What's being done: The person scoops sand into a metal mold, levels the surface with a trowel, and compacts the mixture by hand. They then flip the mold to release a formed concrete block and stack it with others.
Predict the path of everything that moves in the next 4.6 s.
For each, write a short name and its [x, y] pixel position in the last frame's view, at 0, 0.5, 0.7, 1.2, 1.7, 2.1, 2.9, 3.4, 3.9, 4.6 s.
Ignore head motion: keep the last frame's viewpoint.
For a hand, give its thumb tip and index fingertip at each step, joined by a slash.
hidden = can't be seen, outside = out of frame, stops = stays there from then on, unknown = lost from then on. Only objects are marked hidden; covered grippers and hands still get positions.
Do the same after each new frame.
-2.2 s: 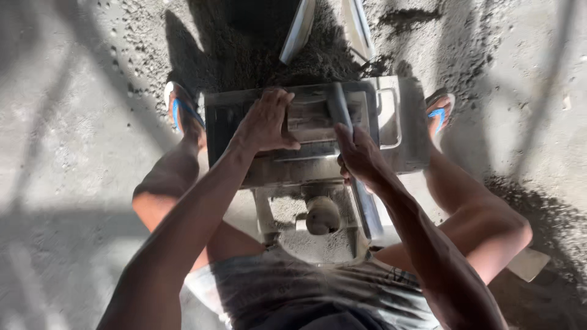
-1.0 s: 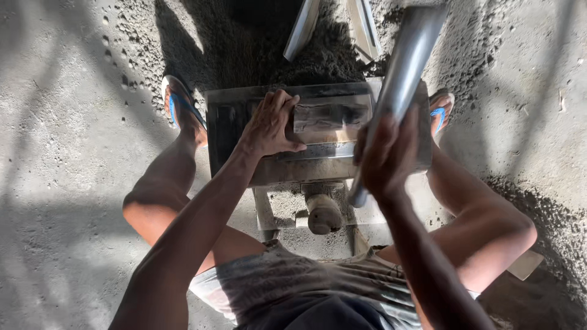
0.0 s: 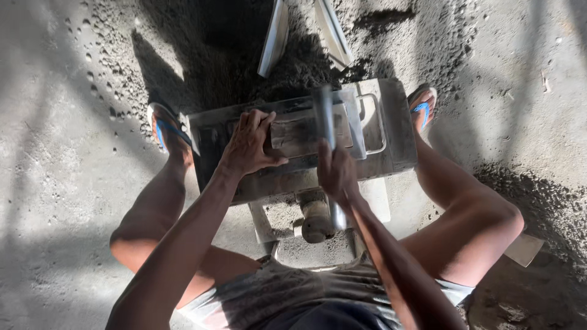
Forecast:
metal pipe: [329, 156] [312, 162] [324, 146] [384, 150] [363, 141] [365, 138] [365, 138] [357, 149] [365, 137] [365, 137]
wooden press block with handle: [301, 133] [297, 126] [297, 135] [306, 134] [299, 133] [201, 131] [161, 263] [188, 233] stops
left hand: [287, 166]/[273, 118] [289, 162]/[273, 117] [287, 164]/[271, 118] [322, 155]/[316, 120] [317, 150]/[306, 123] [230, 136]/[206, 117] [159, 232]/[129, 224] [321, 134]/[322, 111] [217, 129]/[218, 124] [491, 132]/[493, 128]
right hand: [322, 142]/[322, 162] [299, 153]/[302, 174] [310, 146]/[309, 162] [374, 126]/[379, 142] [380, 155]/[384, 161] [212, 113]/[211, 106] [66, 245]/[63, 234] [347, 133]/[354, 117] [366, 114]/[372, 110] [577, 188]/[568, 188]

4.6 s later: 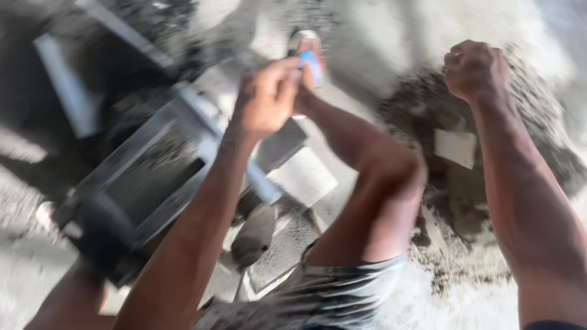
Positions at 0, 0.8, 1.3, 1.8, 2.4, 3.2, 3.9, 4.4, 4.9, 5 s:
flat steel trowel: [455, 147] [398, 168] [436, 160] [467, 86] [213, 180] [123, 215] [185, 132] [482, 109] [369, 192] [377, 186]
left hand: [296, 81]/[303, 71] [476, 115]/[467, 125] [464, 104]/[456, 109] [346, 83]/[349, 70] [88, 227]/[76, 203] [60, 236]/[53, 209] [78, 219]/[66, 195] [356, 125]/[367, 103] [498, 145]/[458, 148] [496, 139]/[457, 140]
right hand: [455, 70]/[450, 73] [401, 168]/[399, 171] [436, 167]/[430, 170] [459, 107]/[465, 112] [213, 194]/[214, 187] [123, 220]/[123, 172] [183, 140]/[189, 123] [492, 94]/[496, 86] [378, 201]/[379, 198] [385, 195]/[386, 192]

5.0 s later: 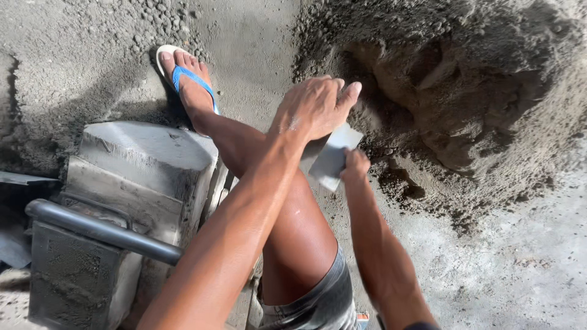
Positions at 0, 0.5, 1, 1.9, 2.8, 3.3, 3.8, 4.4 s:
flat steel trowel: [335, 158] [368, 140] [116, 288] [45, 307] [54, 316] [12, 263] [39, 251] outside
left hand: [358, 88]/[338, 100] [266, 103]/[271, 91] outside outside outside outside outside outside
right hand: [342, 166]/[344, 160] [376, 148]/[382, 136] [112, 293]/[109, 265] [52, 312]/[45, 292] [48, 323]/[28, 282] [30, 265]/[26, 251] [53, 254]/[51, 234] outside

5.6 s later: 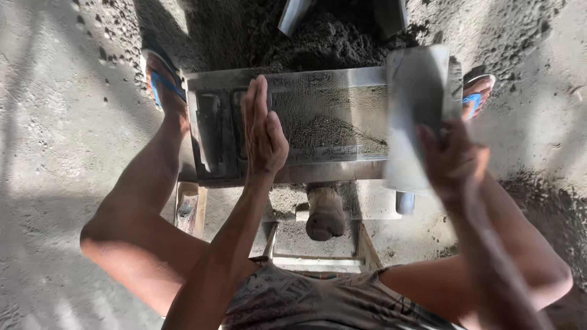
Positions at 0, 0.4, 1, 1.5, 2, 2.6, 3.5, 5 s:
metal pipe: [405, 202] [405, 202] [405, 202] [405, 202] [405, 202] [405, 202] [405, 202] [412, 171]
dark metal press plate: [215, 133] [215, 133] [215, 133] [215, 133] [217, 134] [219, 134] [209, 140] [335, 123]
flat steel trowel: [416, 119] [385, 134] [435, 134] outside [453, 233] stops
left hand: [272, 119]/[266, 88] [263, 128]/[259, 95] [235, 130]/[230, 94] outside outside [220, 136]/[193, 131] [218, 134]/[186, 135] [380, 151]/[375, 104]
right hand: [422, 130]/[436, 132] [385, 155]/[394, 170] [449, 155]/[450, 161] outside outside [396, 149]/[374, 125] [447, 172]/[439, 138] [446, 158]/[443, 145]

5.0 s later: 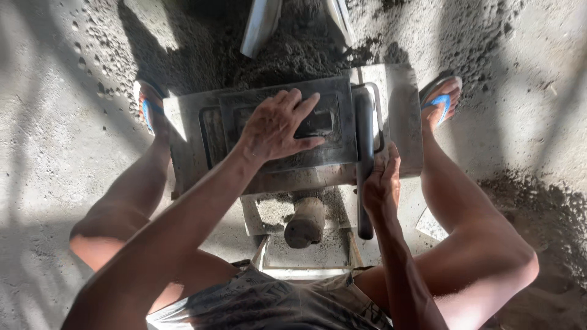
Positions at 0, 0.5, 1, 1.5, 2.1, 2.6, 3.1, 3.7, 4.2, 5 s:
metal pipe: [365, 163] [322, 134] [305, 164] [296, 160] [305, 120] [298, 167] [299, 168] [410, 127] [401, 127] [401, 127]
rectangular metal mold with handles: [289, 126] [289, 126] [289, 126] [289, 126] [289, 126] [289, 126] [289, 126] [294, 129] [297, 124] [300, 133]
dark metal press plate: [293, 124] [289, 126] [287, 117] [287, 122] [283, 116] [284, 126] stops
left hand: [322, 144]/[314, 101] [279, 162]/[257, 105] [268, 167]/[251, 110] [268, 168]/[252, 111] [267, 172]/[249, 113] [264, 167]/[246, 114] [266, 167]/[246, 113] [200, 103]/[205, 110] [201, 105]/[210, 118] [224, 83]/[217, 94]
right hand: [387, 146]/[389, 135] [301, 153]/[315, 146] [289, 148]/[295, 168] [275, 150]/[288, 168] [273, 162]/[283, 162] [283, 150]/[289, 172] [285, 151]/[291, 173] [402, 115]/[412, 125] [378, 96]/[377, 82] [368, 127]/[361, 129]

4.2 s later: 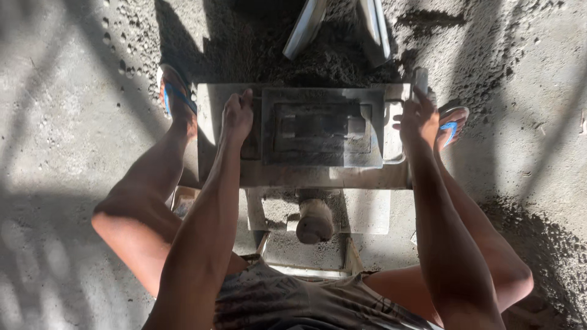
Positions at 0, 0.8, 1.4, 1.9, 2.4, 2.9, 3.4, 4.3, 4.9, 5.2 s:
rectangular metal mold with handles: [322, 127] [320, 136] [328, 244] [323, 224] [309, 211] [309, 211] [309, 211] [332, 207] [305, 113] [148, 37]
dark metal press plate: [322, 127] [319, 128] [326, 248] [317, 246] [334, 241] [295, 191] [214, 125] [226, 147] hidden hidden
molded concrete block: hidden hidden hidden hidden hidden [312, 235] [312, 235] [328, 232] [215, 64] hidden
left hand: [244, 95]/[247, 109] [270, 78]/[258, 88] [262, 206]/[259, 220] [266, 202]/[268, 208] [346, 268]/[342, 232] [307, 209]/[294, 182] [233, 135]/[209, 126] [270, 210]/[293, 218] [77, 76]/[133, 67] unknown
right hand: [410, 110]/[410, 98] [400, 137]/[391, 138] [408, 217]/[396, 222] [379, 210]/[377, 212] [395, 255]/[391, 226] [337, 187]/[326, 163] [233, 122]/[215, 93] [376, 224]/[360, 220] outside unknown

